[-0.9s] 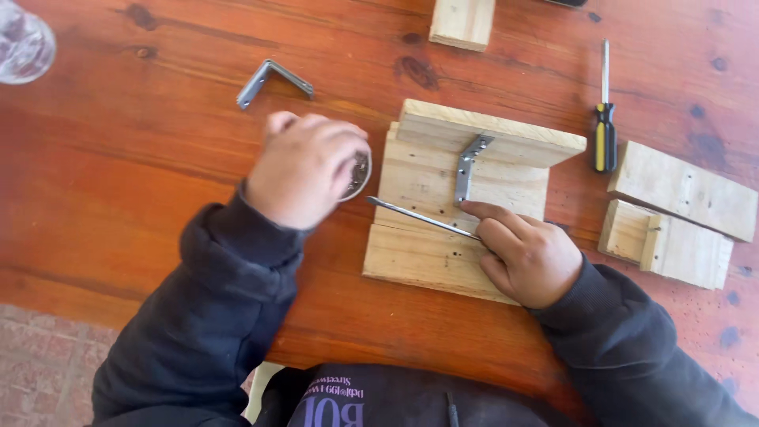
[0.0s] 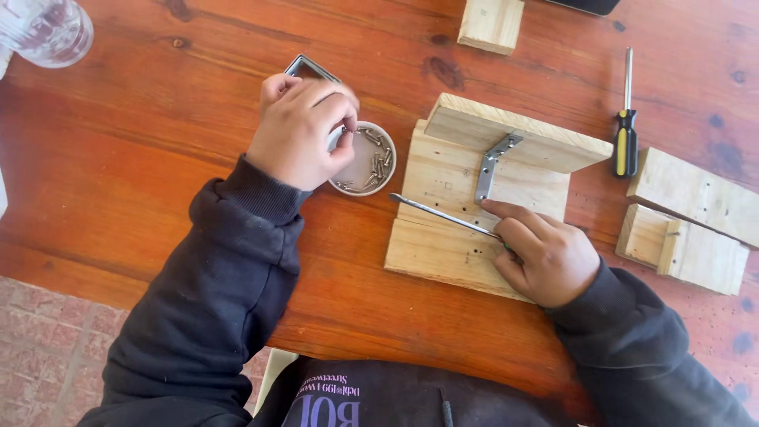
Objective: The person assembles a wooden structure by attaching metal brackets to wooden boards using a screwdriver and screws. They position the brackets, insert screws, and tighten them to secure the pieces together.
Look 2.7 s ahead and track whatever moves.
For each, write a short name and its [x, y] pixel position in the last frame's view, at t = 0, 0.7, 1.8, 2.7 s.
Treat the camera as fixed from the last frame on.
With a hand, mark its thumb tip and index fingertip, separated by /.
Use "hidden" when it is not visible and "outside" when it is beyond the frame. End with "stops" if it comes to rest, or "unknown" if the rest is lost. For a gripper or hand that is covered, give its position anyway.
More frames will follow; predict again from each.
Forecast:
long screwdriver with green and black handle: [474, 227] [478, 235] [532, 181] [617, 159]
left hand: [345, 137]/[349, 137] [489, 179]/[498, 170] [489, 179]/[495, 179] [491, 184]/[501, 164]
right hand: [511, 247]/[506, 243] [514, 250]/[508, 243] [547, 217]/[548, 193] [657, 211]/[690, 187]

